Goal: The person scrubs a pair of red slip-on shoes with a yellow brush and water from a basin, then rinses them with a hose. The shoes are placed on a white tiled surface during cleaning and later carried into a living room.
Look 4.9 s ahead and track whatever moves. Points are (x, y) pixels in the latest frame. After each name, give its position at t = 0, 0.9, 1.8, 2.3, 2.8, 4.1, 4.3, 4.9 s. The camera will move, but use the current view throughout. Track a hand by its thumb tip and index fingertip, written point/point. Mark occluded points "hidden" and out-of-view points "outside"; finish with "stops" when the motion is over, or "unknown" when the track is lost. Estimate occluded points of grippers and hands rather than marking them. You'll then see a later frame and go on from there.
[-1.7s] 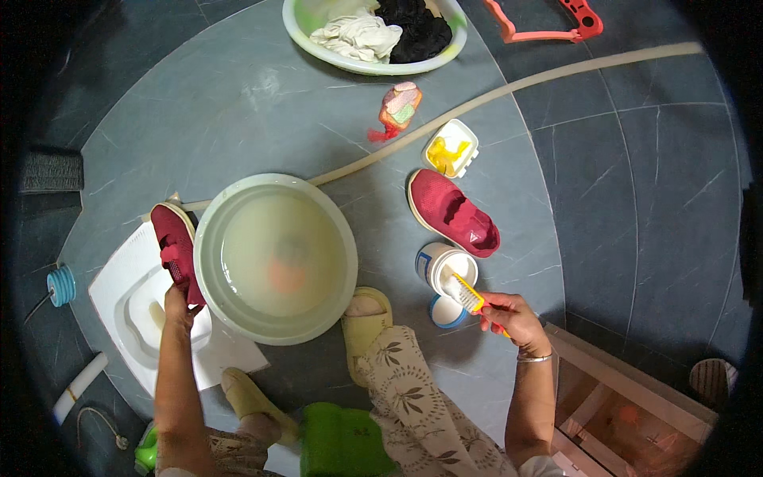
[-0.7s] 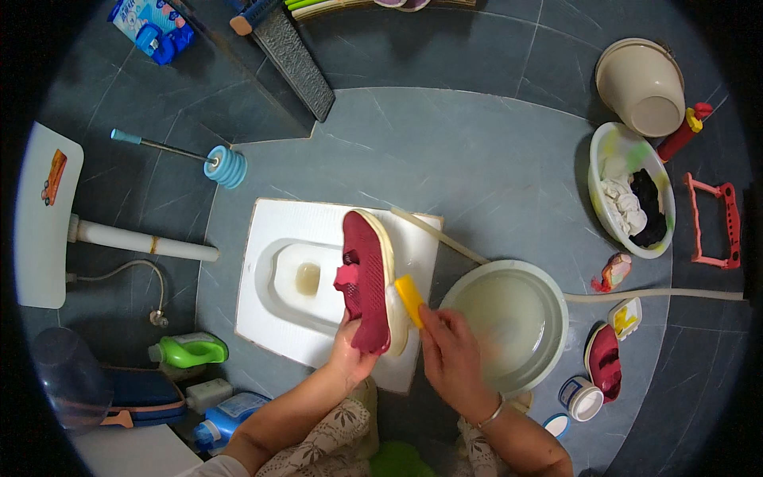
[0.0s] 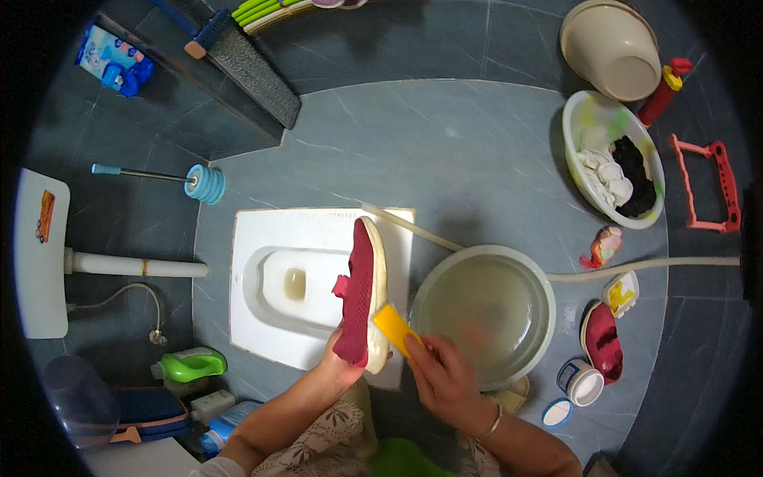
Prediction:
red slip-on shoe: (362, 293) (386, 321) (390, 297) (380, 292) (393, 315) (412, 324) (432, 340) (422, 261)
yellow scrub brush: (396, 332) (435, 314) (422, 328) (392, 361) (411, 315) (479, 310) (492, 276) (492, 273)
left hand: (352, 311)/(372, 307) (371, 350)/(388, 330) (376, 303)/(409, 310) (365, 298)/(398, 303) (373, 306)/(418, 326) (383, 350)/(391, 336) (390, 358)/(404, 338) (350, 307)/(397, 277)
right hand: (417, 362)/(412, 337) (453, 342)/(449, 317) (439, 358)/(438, 336) (417, 388)/(410, 367) (429, 349)/(426, 325) (489, 344)/(494, 318) (490, 300)/(499, 275) (472, 305)/(494, 272)

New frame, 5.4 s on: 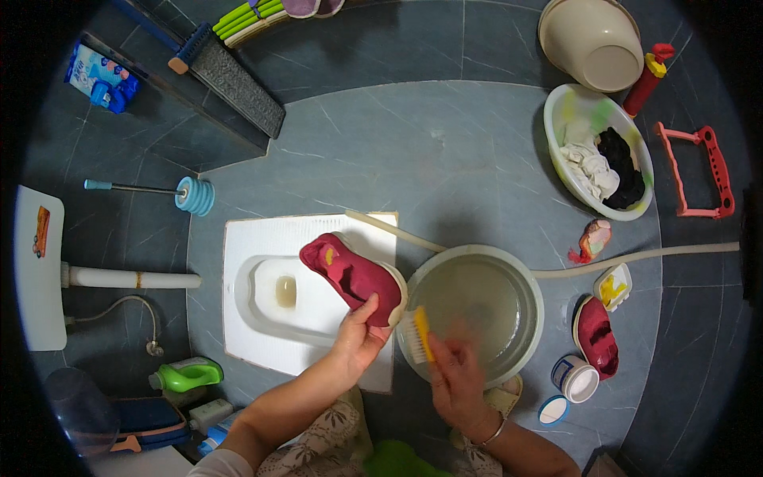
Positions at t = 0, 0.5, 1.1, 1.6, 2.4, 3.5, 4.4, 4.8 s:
red slip-on shoe: (354, 278) (346, 278) (365, 294) (394, 321) (385, 343) (374, 290) (355, 272) (363, 274)
yellow scrub brush: (420, 337) (415, 329) (416, 337) (436, 307) (453, 306) (416, 325) (400, 319) (393, 344)
left hand: (376, 296)/(379, 286) (368, 310)/(363, 289) (371, 340)/(376, 304) (386, 364)/(399, 333) (377, 380)/(388, 338) (374, 327)/(380, 297) (370, 295)/(379, 290) (367, 302)/(382, 304)
right hand: (433, 365)/(432, 333) (423, 363)/(423, 328) (431, 364)/(424, 335) (441, 346)/(443, 313) (453, 335)/(457, 306) (429, 359)/(427, 324) (416, 351)/(407, 324) (407, 371)/(391, 350)

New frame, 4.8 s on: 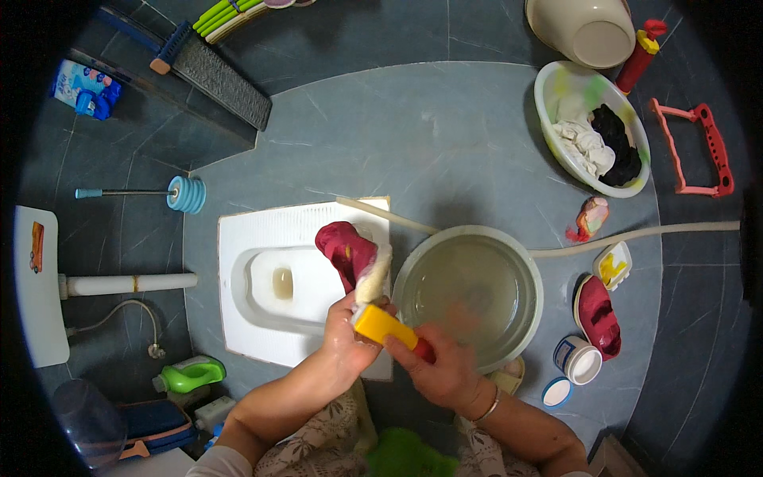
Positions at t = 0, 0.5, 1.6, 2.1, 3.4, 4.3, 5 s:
red slip-on shoe: (355, 260) (363, 289) (391, 187) (402, 161) stops
red slip-on shoe: (598, 316) (598, 316) (594, 312) (619, 308) (301, 316) (333, 322) (290, 286)
yellow scrub brush: (389, 330) (397, 302) (623, 309) (652, 323) (331, 334) (376, 287) (348, 346)
left hand: (361, 288)/(376, 290) (361, 307)/(387, 321) (387, 195)/(390, 216) (394, 197)/(387, 193) (303, 296)/(321, 292) (340, 313)/(348, 286) (288, 266)/(306, 272)
right hand: (405, 358)/(387, 338) (415, 336)/(406, 310) (613, 324)/(619, 323) (629, 325)/(639, 318) (357, 357)/(341, 327) (389, 317)/(381, 279) (371, 374)/(353, 342)

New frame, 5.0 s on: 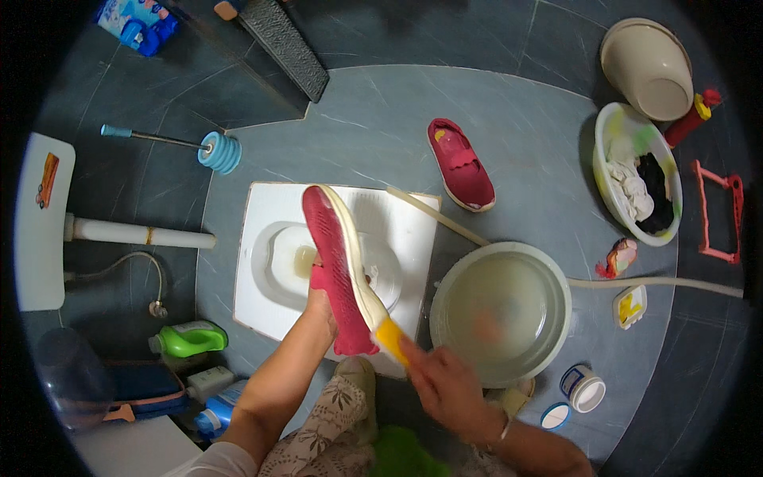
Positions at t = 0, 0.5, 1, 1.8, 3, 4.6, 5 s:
red slip-on shoe: (342, 271) (344, 270) (334, 290) (389, 323) (377, 270) (377, 283) (389, 302)
yellow scrub brush: (392, 342) (410, 336) (424, 331) (436, 281) (437, 249) (435, 286) (450, 255)
left hand: (332, 247)/(351, 256) (336, 247)/(355, 255) (327, 262)/(344, 258) (390, 307)/(392, 288) (376, 262)/(419, 266) (387, 333)/(394, 303) (385, 356)/(402, 327)
right hand: (410, 373)/(401, 340) (423, 365)/(421, 333) (436, 361)/(434, 330) (446, 312)/(447, 270) (410, 289)/(445, 242) (443, 326)/(442, 288) (462, 297)/(464, 258)

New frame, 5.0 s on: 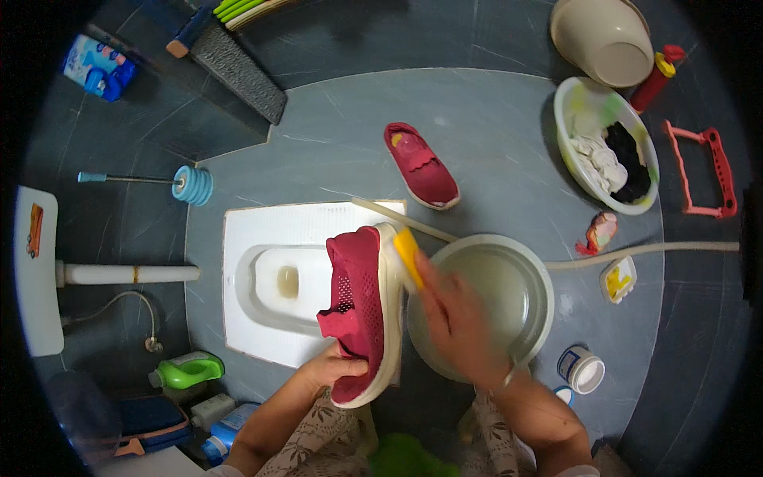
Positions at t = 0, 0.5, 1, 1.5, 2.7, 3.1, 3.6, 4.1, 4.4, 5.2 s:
red slip-on shoe: (364, 312) (474, 314) (482, 312) (482, 309) (380, 315) (357, 299) (341, 277) (328, 265) (342, 255) (371, 174)
yellow scrub brush: (407, 260) (538, 297) (527, 299) (527, 301) (481, 294) (485, 290) (485, 290) (485, 290) (471, 295) (535, 278)
left hand: (366, 365)/(380, 335) (453, 339)/(449, 320) (463, 326)/(460, 304) (463, 322)/(460, 312) (384, 298)/(398, 308) (362, 280)/(378, 288) (351, 276)/(358, 274) (344, 282)/(336, 268) (342, 258)/(341, 249) (425, 299)/(421, 284)
right hand: (429, 299)/(424, 261) (520, 302)/(518, 296) (503, 312)/(512, 296) (498, 312)/(504, 301) (497, 278)/(494, 271) (450, 309)/(443, 310) (403, 299)/(394, 294) (453, 310)/(450, 304) (476, 300)/(476, 281) (530, 302)/(536, 282)

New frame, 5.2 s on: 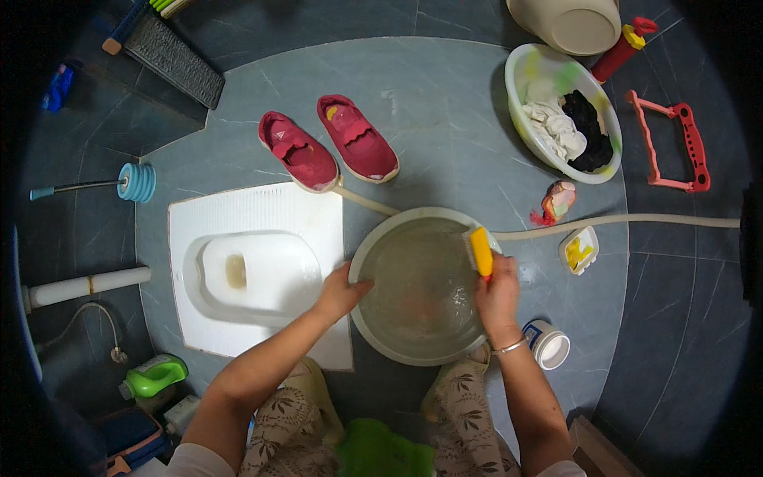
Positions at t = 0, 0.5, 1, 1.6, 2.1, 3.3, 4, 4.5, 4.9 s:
red slip-on shoe: (299, 151) (299, 151) (299, 151) (299, 151) (299, 151) (265, 269) (268, 249) (302, 280) (294, 261)
yellow scrub brush: (480, 255) (500, 258) (485, 250) (453, 264) (474, 254) (322, 309) (369, 296) (348, 243) (471, 270)
round pale green water basin: (426, 286) (437, 283) (463, 276) stops
left hand: (369, 279)/(364, 264) (380, 275)/(374, 249) (344, 210)/(344, 214) (427, 287)/(435, 280) (291, 174)/(303, 189) (302, 275)/(306, 268) (294, 282)/(303, 267) (309, 335)/(323, 306) (284, 310)/(300, 272)
right hand: (482, 277)/(488, 256) (510, 277)/(517, 251) (496, 271)/(500, 244) (464, 282)/(468, 262) (472, 278)/(483, 250) (377, 310)/(373, 273) (399, 309)/(400, 269) (378, 271)/(379, 230) (468, 282)/(478, 255)

